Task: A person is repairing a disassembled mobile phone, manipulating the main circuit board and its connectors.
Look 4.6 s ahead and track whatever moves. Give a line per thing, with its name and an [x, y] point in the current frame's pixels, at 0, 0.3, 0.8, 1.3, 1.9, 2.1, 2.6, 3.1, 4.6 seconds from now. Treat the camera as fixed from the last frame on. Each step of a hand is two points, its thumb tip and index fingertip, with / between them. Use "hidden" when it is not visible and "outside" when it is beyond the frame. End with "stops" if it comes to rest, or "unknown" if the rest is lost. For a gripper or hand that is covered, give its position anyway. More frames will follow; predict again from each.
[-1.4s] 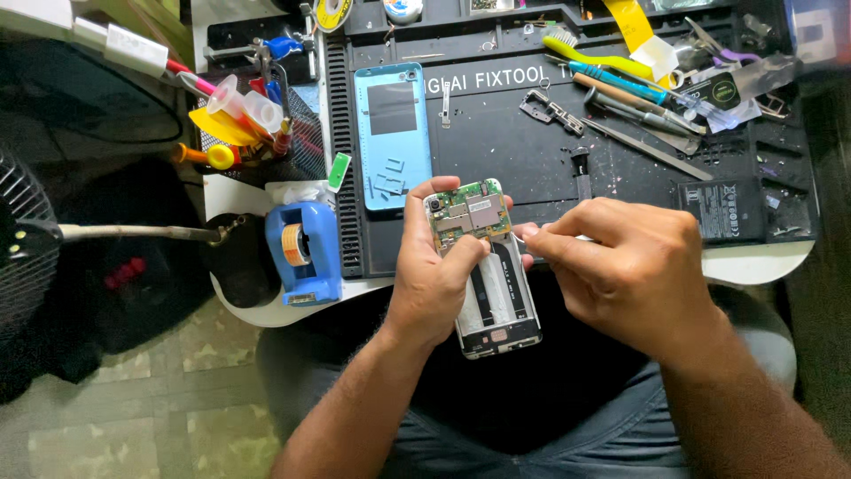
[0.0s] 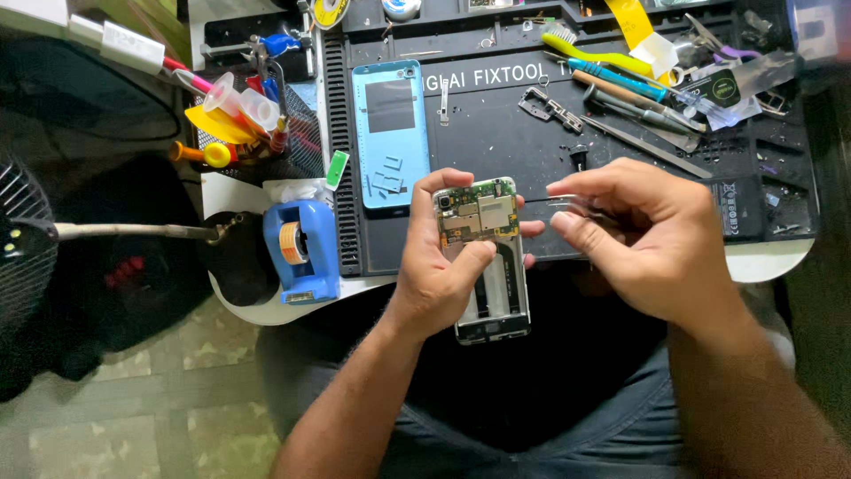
opened smartphone with exposed circuit board: [484, 261] [490, 258] [490, 256] [498, 245] [501, 244] [497, 246] [497, 245] [498, 245] [505, 250]
metal tweezers: [588, 209] [573, 208] [566, 209] [567, 209] [570, 201] [566, 206] [561, 197] [560, 200] [584, 219]
left hand: [493, 242]/[474, 187] [496, 252]/[480, 193] [500, 249]/[486, 195] [509, 258]/[500, 204] [514, 255]/[503, 205] [511, 253]/[496, 202] [514, 257]/[499, 202] [511, 258]/[499, 204] [468, 267]/[518, 214]
right hand: [557, 219]/[553, 194] [535, 226]/[526, 200] [534, 225]/[523, 193] [528, 213]/[534, 204] [542, 205]/[545, 213] [518, 225]/[536, 206] [524, 206]/[540, 205] [524, 208]/[540, 209] [540, 219]/[551, 218]

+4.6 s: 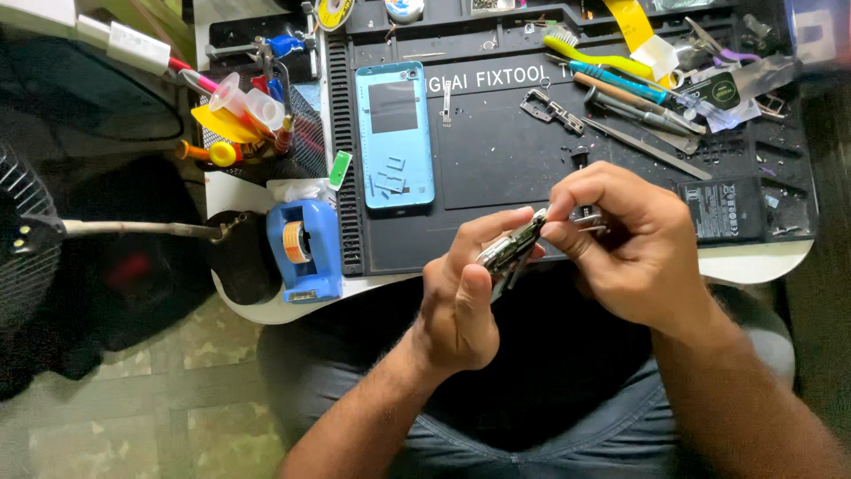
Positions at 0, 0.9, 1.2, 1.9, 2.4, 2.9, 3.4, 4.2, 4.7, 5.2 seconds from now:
opened smartphone with exposed circuit board: [511, 253] [510, 269] [514, 299] [510, 313] [522, 303] [512, 301] [510, 278] [511, 255] [513, 251] [512, 260]
metal tweezers: [590, 222] [619, 225] [590, 216] [577, 243] [572, 243] [618, 200] [604, 220] [591, 231] [592, 223] [582, 235]
left hand: [475, 270]/[524, 217] [471, 243]/[518, 224] [478, 233]/[522, 230] [500, 237]/[520, 240] [523, 270]/[528, 245] [485, 243]/[519, 229] [488, 267]/[509, 225] [486, 264]/[503, 226] [513, 264]/[504, 221] [513, 270]/[515, 225]
right hand: [545, 222]/[557, 221] [548, 216]/[562, 203] [549, 222]/[549, 212] [536, 240]/[532, 235] [533, 219]/[534, 224] [574, 206]/[566, 191] [545, 235]/[564, 222] [545, 230]/[563, 226] [538, 242]/[554, 217] [529, 241]/[530, 218]

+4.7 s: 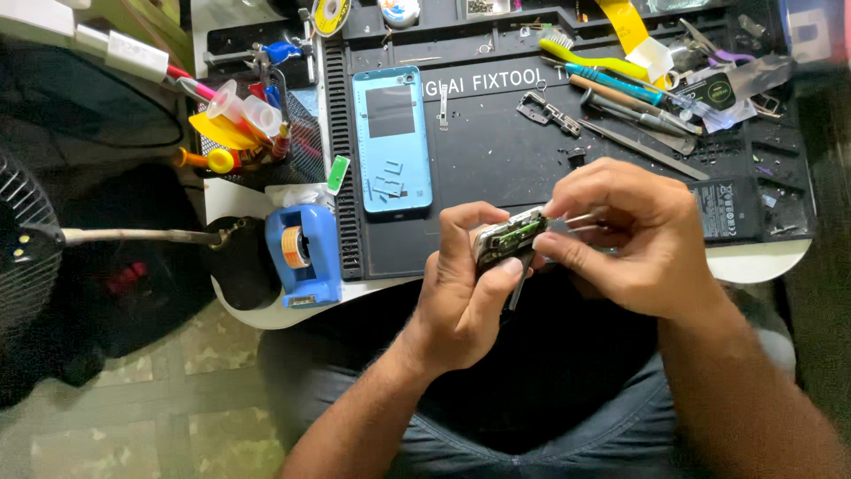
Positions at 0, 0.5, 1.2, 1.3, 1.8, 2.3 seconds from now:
opened smartphone with exposed circuit board: [511, 253] [509, 261] [518, 264] [517, 266] [511, 269] [506, 297]
metal tweezers: [589, 224] [579, 236] [589, 250] [599, 243] [583, 214] [563, 250]
left hand: [511, 266]/[502, 223] [511, 271]/[512, 226] [511, 279]/[513, 229] [511, 280]/[514, 229] [512, 293]/[510, 224] [505, 288]/[516, 220]
right hand: [536, 243]/[551, 218] [526, 243]/[526, 220] [529, 263]/[534, 209] [540, 249]/[542, 212] [540, 234]/[547, 224] [509, 262]/[511, 226]

